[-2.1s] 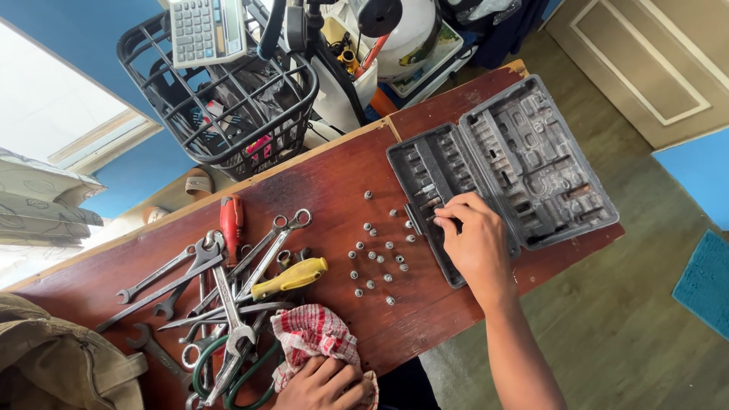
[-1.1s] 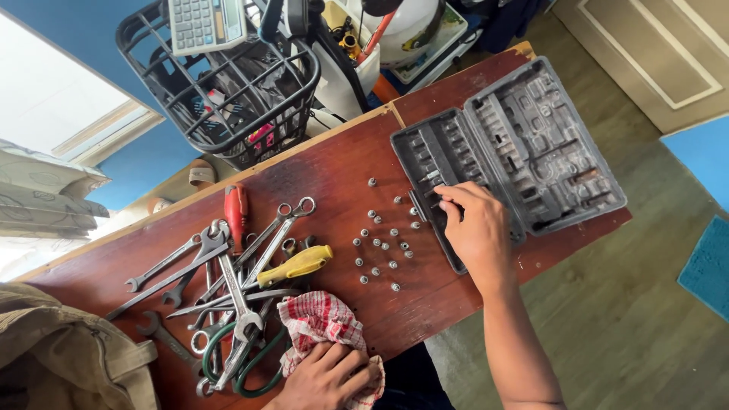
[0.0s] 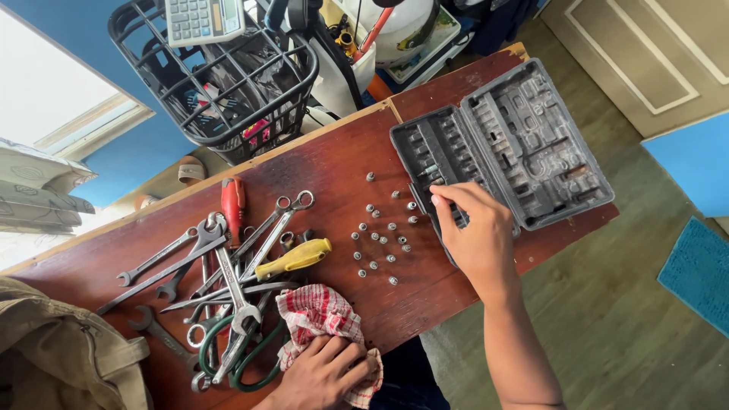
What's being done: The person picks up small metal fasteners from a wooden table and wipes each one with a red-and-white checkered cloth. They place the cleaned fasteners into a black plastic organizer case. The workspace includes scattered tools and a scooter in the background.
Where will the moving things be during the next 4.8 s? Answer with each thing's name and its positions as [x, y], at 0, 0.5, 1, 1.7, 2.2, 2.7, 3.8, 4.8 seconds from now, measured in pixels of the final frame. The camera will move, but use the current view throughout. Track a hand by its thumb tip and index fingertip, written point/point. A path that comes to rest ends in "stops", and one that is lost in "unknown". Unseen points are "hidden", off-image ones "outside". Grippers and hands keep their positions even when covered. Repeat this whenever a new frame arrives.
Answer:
red-and-white checkered cloth: [322, 319] [322, 319] [322, 319] [322, 319] [322, 319] [320, 331] [137, 287] [35, 290]
small silver socket bit: [402, 240] [402, 240] [402, 240] [402, 240] hidden hidden [286, 276] [87, 263]
left hand: [356, 369]/[374, 356] [359, 391]/[373, 358] [358, 396]/[373, 358] [353, 398]/[373, 361] [354, 398]/[370, 364] [362, 407]/[378, 380] [4, 298]/outside outside
right hand: [437, 195]/[431, 189] [412, 205]/[405, 198] [388, 217]/[383, 209] [406, 219]/[401, 209] [389, 246]/[387, 233] [388, 244]/[389, 240] [268, 287]/[264, 262] [29, 283]/[23, 255]

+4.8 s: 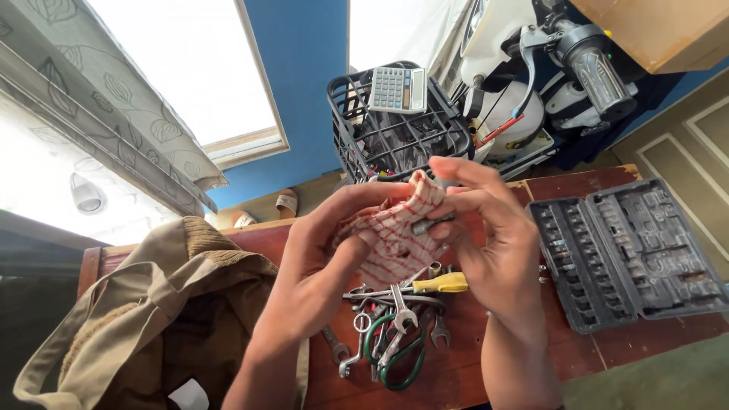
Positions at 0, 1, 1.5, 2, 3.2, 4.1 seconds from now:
red-and-white checkered cloth: [393, 231] [417, 233] [412, 228] [396, 225] [402, 225] [399, 235]
small silver socket bit: [431, 223] [450, 211] [448, 204] [428, 220] [432, 201] [424, 203]
left hand: [370, 230]/[407, 193] [371, 203]/[390, 190] [349, 212]/[380, 187] [399, 247]/[381, 138] [386, 218]/[415, 184] [377, 178]/[416, 192]
right hand: [432, 221]/[439, 204] [451, 208]/[454, 207] [461, 201]/[448, 196] [452, 220]/[433, 203] [430, 210]/[428, 194] [428, 205]/[427, 192]

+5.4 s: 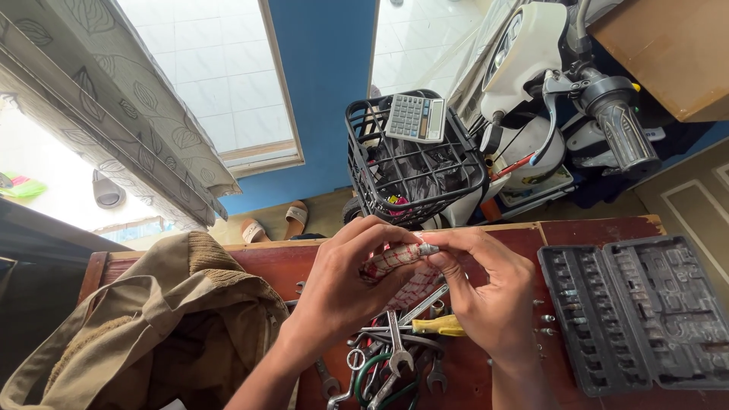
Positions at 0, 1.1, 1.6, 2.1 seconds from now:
red-and-white checkered cloth: [404, 273] [413, 281] [405, 288] [405, 269]
left hand: [424, 268]/[414, 242] [410, 255]/[414, 241] [397, 237]/[414, 241] [405, 245]/[417, 227]

